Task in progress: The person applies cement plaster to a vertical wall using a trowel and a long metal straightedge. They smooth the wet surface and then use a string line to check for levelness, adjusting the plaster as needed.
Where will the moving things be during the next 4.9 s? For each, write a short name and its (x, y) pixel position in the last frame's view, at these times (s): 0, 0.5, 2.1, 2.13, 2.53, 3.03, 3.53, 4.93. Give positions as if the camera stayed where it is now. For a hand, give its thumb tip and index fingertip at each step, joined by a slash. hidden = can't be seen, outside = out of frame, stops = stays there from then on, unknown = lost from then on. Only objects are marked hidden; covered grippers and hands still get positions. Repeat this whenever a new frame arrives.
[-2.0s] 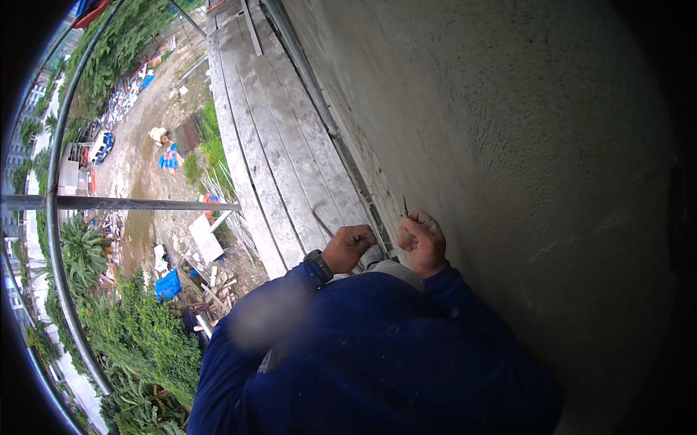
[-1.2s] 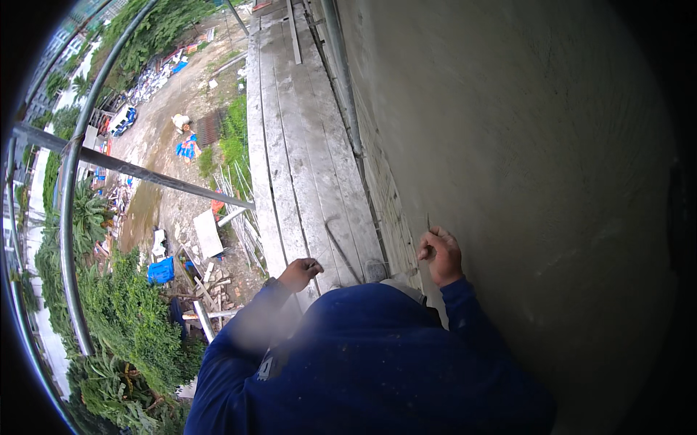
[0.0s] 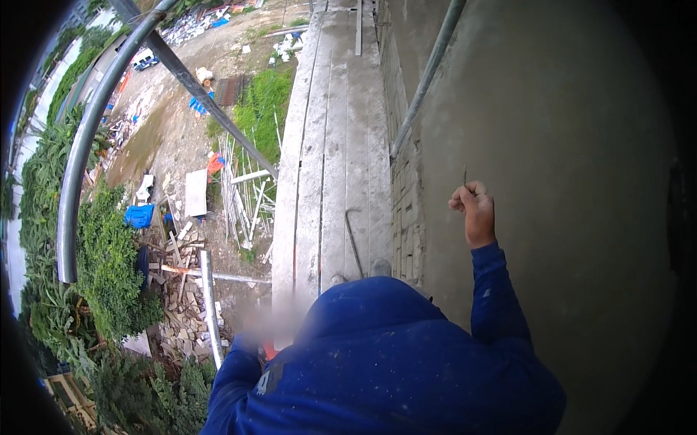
metal nail: (465, 178) (438, 172) (301, 210) (299, 203) hidden hidden hidden hidden
metal nail: hidden hidden (254, 227) (250, 220) (220, 215) (257, 242) (284, 265) (291, 252)
left hand: (261, 317)/(261, 315) (224, 261)/(228, 257) (245, 236)/(248, 228) (242, 234)/(245, 226) (217, 228)/(220, 220) (252, 248)/(255, 237) (278, 268)/(277, 260) (281, 259)/(276, 259)
right hand: (464, 188)/(461, 193) (432, 185)/(431, 187) (301, 198)/(295, 197) (305, 193)/(298, 192) (391, 169)/(391, 136) (359, 219)/(349, 211) (297, 259)/(293, 254) (309, 249)/(305, 245)

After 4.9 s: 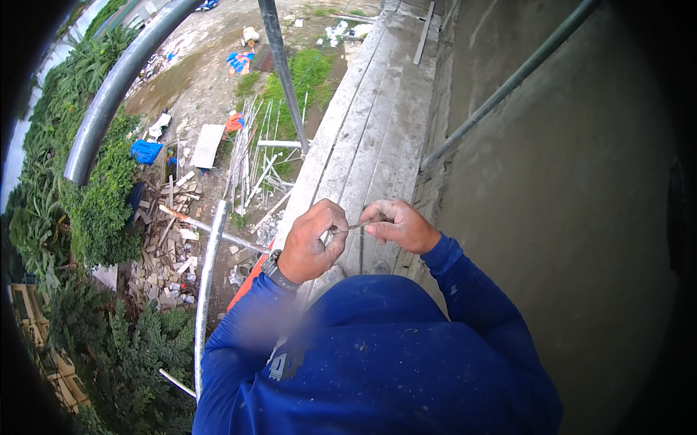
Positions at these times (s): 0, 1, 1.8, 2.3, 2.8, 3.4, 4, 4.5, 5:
metal nail: (353, 226) (349, 214) (362, 226) (374, 238) (366, 224) (373, 235) (368, 237) (359, 242) (377, 228)
thin nylon string line: hidden hidden (372, 228) (374, 227) (376, 226) (386, 224) hidden hidden hidden
left hand: (342, 231)/(342, 229) (343, 219)/(335, 222) (357, 225)/(344, 233) (374, 243)/(368, 240) (359, 227)/(349, 234) (370, 239)/(360, 240) (363, 240)/(359, 240) (356, 244)/(351, 245) (370, 239)/(372, 241)
right hand: (368, 229)/(362, 224) (363, 232)/(372, 235) (380, 232)/(394, 236) (379, 214)/(393, 219) (385, 231)/(398, 236) (390, 206)/(402, 214) (393, 213)/(403, 225) (428, 188)/(430, 204) (389, 196)/(383, 210)

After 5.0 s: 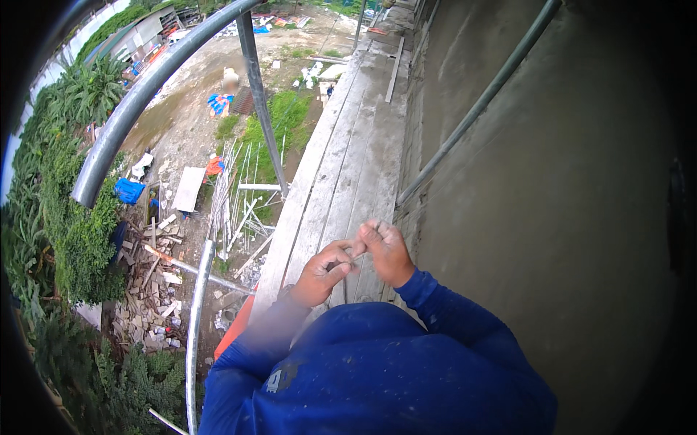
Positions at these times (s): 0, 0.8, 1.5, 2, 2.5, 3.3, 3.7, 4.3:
metal nail: hidden hidden (404, 208) (423, 211) (421, 211) (420, 213) (364, 262) hidden
metal nail: (355, 257) hidden hidden (335, 269) (282, 218) (309, 254) hidden hidden
thin nylon string line: hidden (350, 238) (356, 241) (374, 242) hidden hidden hidden (506, 217)
left hand: (349, 267)/(352, 269) (317, 234)/(318, 241) (293, 238)/(292, 248) (328, 272)/(327, 278) (280, 227)/(285, 235) (304, 259)/(302, 265) (329, 273)/(327, 276) (255, 278)/(255, 283)
right hand: (363, 227)/(359, 241) (395, 203)/(390, 223) (405, 200)/(403, 223) (417, 206)/(404, 221) (418, 206)/(413, 232) (410, 212)/(412, 232) (361, 269)/(368, 277) (577, 207)/(563, 223)

